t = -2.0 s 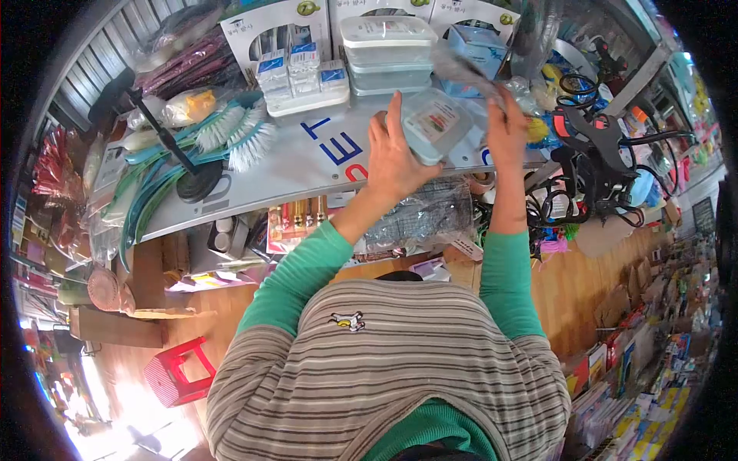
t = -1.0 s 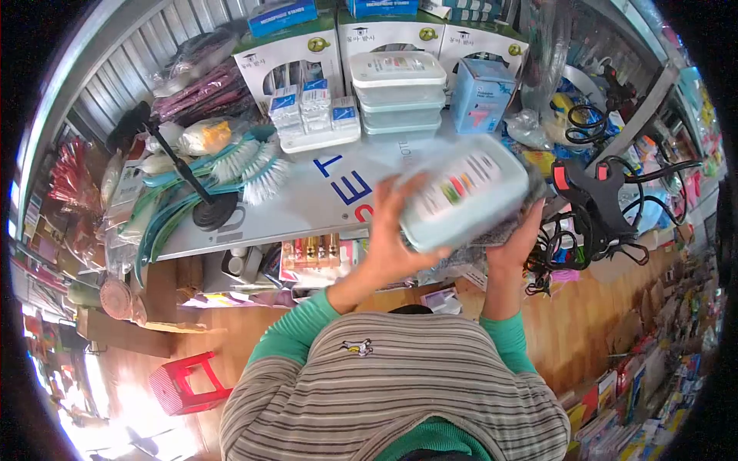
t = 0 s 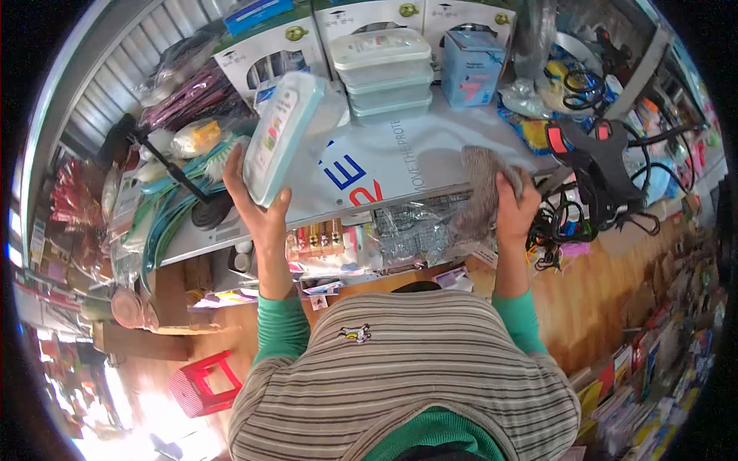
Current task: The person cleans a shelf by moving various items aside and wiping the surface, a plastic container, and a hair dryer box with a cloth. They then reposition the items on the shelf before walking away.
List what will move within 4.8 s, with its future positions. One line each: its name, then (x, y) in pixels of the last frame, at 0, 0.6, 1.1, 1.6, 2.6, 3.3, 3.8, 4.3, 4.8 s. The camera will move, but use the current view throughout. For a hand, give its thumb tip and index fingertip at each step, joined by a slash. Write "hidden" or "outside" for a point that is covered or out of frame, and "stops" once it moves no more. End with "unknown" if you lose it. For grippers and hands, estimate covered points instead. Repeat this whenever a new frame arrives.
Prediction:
gray cleaning cloth: (482, 191) (456, 106) (453, 194) (462, 293) (472, 291) (456, 300) (383, 310) (260, 273) (378, 291)
pale blue lidded plastic container: (280, 137) (284, 159) (289, 159) (444, 88) (475, 87) (463, 92) stops
blue hair dryer box: (472, 69) (469, 57) (472, 118) (501, 246) (506, 245) (468, 240) (305, 279) (264, 297) (260, 287)
left hand: (290, 187)/(234, 149) (301, 207)/(242, 168) (300, 208)/(243, 166) (433, 134)/(426, 52) (457, 103)/(457, 99) (438, 270)/(448, 170) (307, 293)/(315, 233) (245, 287)/(265, 264) (219, 277)/(248, 249)
right hand: (496, 176)/(504, 167) (447, 68)/(516, 55) (456, 148)/(539, 122) (472, 273)/(560, 252) (481, 274)/(551, 247) (467, 265)/(518, 212) (406, 268)/(427, 227) (275, 326)/(256, 309) (398, 285)/(390, 270)

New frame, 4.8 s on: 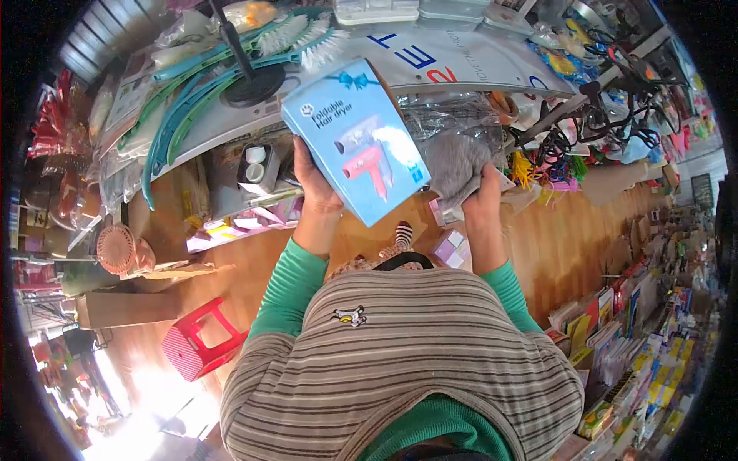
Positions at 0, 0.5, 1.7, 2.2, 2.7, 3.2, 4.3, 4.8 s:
gray cleaning cloth: (454, 165) (449, 159) hidden (421, 98) (449, 139) (466, 168) (486, 124) (488, 122)
blue hair dryer box: (356, 141) (390, 164) (383, 141) (358, 142) (370, 153) (329, 88) (389, 18) (384, 20)
left hand: (290, 137)/(329, 108) (339, 137)/(363, 122) (345, 132)/(316, 91) (366, 167)/(348, 123) (322, 173)/(348, 146) (269, 125)/(298, 83) (391, 36)/outside (395, 45)/(343, 8)
right hand: (477, 157)/(467, 143) (416, 177)/(425, 123) (414, 182)/(404, 144) (409, 177)/(422, 103) (436, 117)/(410, 106) (464, 154)/(461, 145) (496, 111)/(490, 108) (499, 111)/(495, 109)

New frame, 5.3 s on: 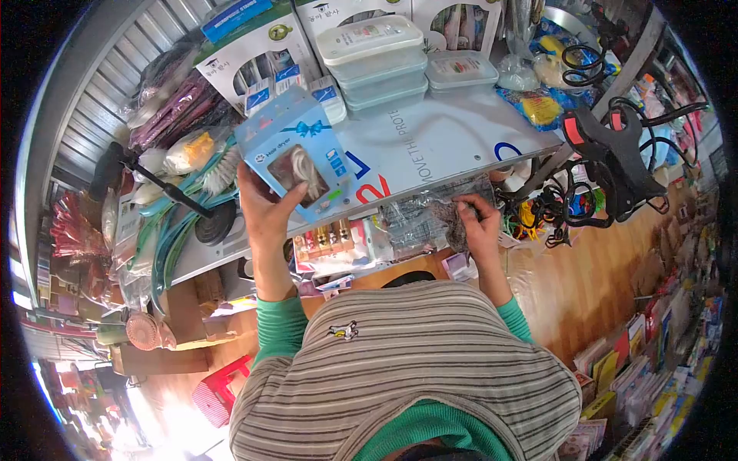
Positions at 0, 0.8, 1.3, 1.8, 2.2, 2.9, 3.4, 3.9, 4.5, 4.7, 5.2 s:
gray cleaning cloth: (457, 228) (437, 229) (491, 180) hidden hidden hidden (395, 199) (506, 256) (502, 221) (491, 195) (477, 128)
pale blue lidded plastic container: (461, 70) (461, 70) (461, 70) (459, 68) (453, 51) (372, 131) (322, 199) (322, 166) stops
blue hair dryer box: (295, 154) (274, 163) (353, 142) (247, 201) (223, 227) (199, 230) (242, 133) (486, 47) (471, 52) (465, 51) (459, 53)
left hand: (305, 185)/(262, 148) (288, 191)/(246, 148) (353, 172)/(318, 121) (267, 225)/(227, 193) (248, 248)/(213, 218) (227, 249)/(188, 224) (260, 178)/(221, 104) (496, 62)/(447, 29) (486, 62)/(418, 42) (484, 66)/(419, 49) (454, 126)/(437, 88)
right hand: (460, 206)/(457, 203) (446, 212)/(443, 206) (491, 167)/(499, 154) (465, 85)/(461, 77) (482, 70)/(483, 61) (432, 150)/(419, 124) (381, 206)/(380, 175) (505, 249)/(513, 240) (496, 214)/(501, 204) (499, 166)/(500, 157) (448, 99)/(448, 93)

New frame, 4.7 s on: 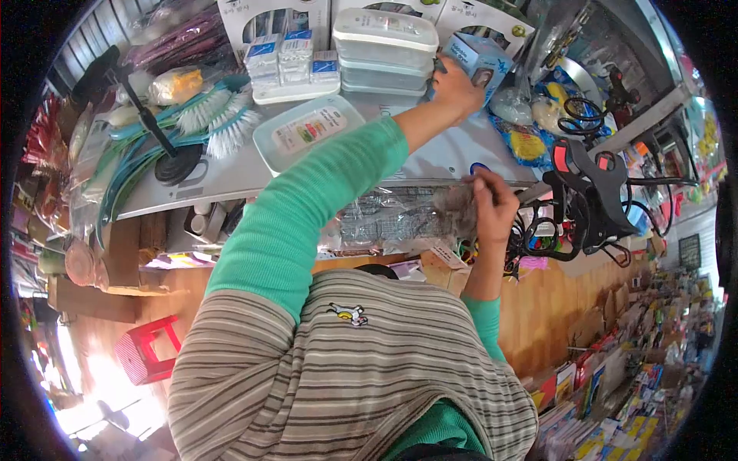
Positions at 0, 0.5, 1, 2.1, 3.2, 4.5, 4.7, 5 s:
gray cleaning cloth: (458, 207) (461, 143) (467, 124) (425, 125) (424, 115) (389, 135) stops
stack of three plastic containers: (386, 53) (386, 53) (386, 53) (386, 53) (391, 51) (400, 48) stops
left hand: (487, 89)/(432, 54) (446, 127)/(441, 89) (194, 106)/(204, 85) (185, 121)/(199, 108) (227, 115)/(238, 104) (259, 80)/(257, 77) (264, 89)/(262, 78) (266, 94)/(262, 82)
right hand: (474, 182)/(476, 174) (442, 108)/(444, 103) (452, 98)/(460, 97) (406, 92)/(419, 81) (436, 81)/(438, 82) (356, 96)/(352, 80) (351, 94)/(350, 77) (361, 94)/(353, 74)

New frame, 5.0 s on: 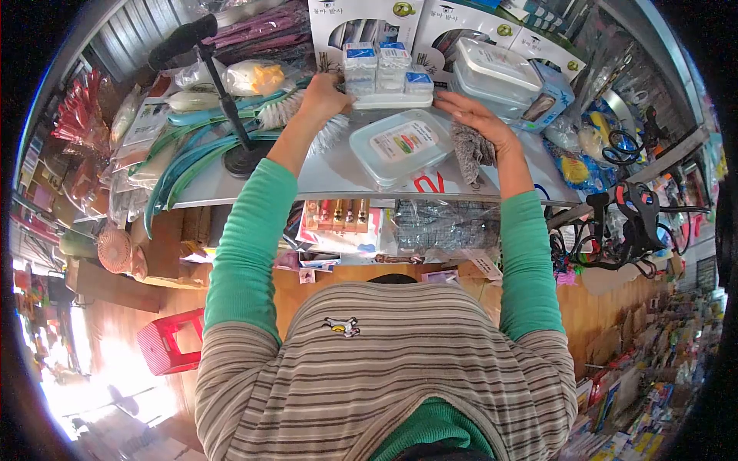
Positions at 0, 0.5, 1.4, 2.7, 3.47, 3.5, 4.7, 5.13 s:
gray cleaning cloth: (473, 151) (479, 144) (497, 204) (448, 193) (450, 195) (452, 198) (439, 322) (418, 373)
pale blue lidded plastic container: (401, 145) (401, 145) (401, 145) (405, 114) (403, 100) (402, 101) hidden hidden
white container topped with small floss boxes: (387, 78) (388, 56) (410, 107) (405, 68) (402, 62) (401, 62) hidden hidden
left hand: (352, 100)/(346, 87) (350, 79)/(347, 62) (380, 149)/(359, 116) (368, 128)/(355, 90) (367, 107)/(358, 91) (367, 108)/(358, 91) (337, 268)/(354, 227) (310, 295)/(324, 272)
right hand: (453, 115)/(440, 94) (468, 106)/(450, 75) (497, 172)/(479, 130) (429, 146)/(428, 130) (455, 146)/(443, 142) (457, 150)/(445, 145) (457, 298)/(452, 304) (434, 354)/(434, 363)

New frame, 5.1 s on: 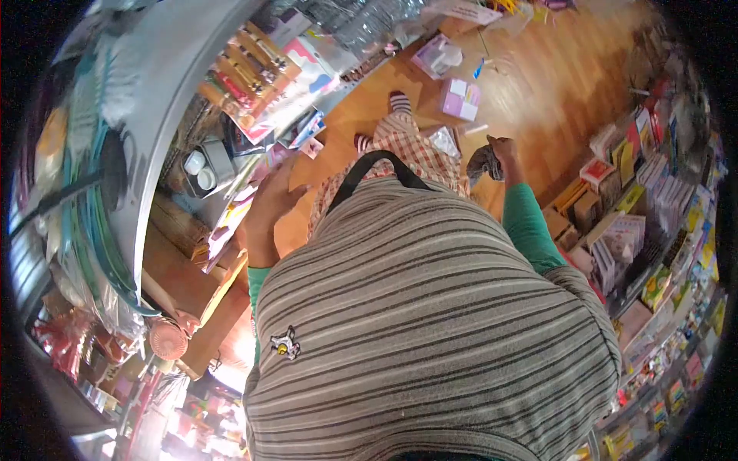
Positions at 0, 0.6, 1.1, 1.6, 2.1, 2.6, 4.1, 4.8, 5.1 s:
gray cleaning cloth: (483, 165) (476, 191) (463, 113) hidden hidden hidden (421, 186) (421, 243) (424, 260)
left hand: (306, 188)/(297, 152) (321, 151)/(325, 126) (297, 177)/(290, 172) (310, 213)/(312, 219) (306, 197)/(304, 199) (352, 210)/(347, 215) (276, 257)/(276, 255) (251, 241)/(248, 236) (260, 217)/(256, 210)
right hand: (485, 136)/(492, 144) (487, 167)/(492, 166) (460, 89)/(470, 92) (383, 37)/(384, 28) (439, 42)/(435, 31) (464, 53)/(457, 41) (413, 161)/(426, 159) (434, 224)/(437, 227) (437, 243)/(436, 245)

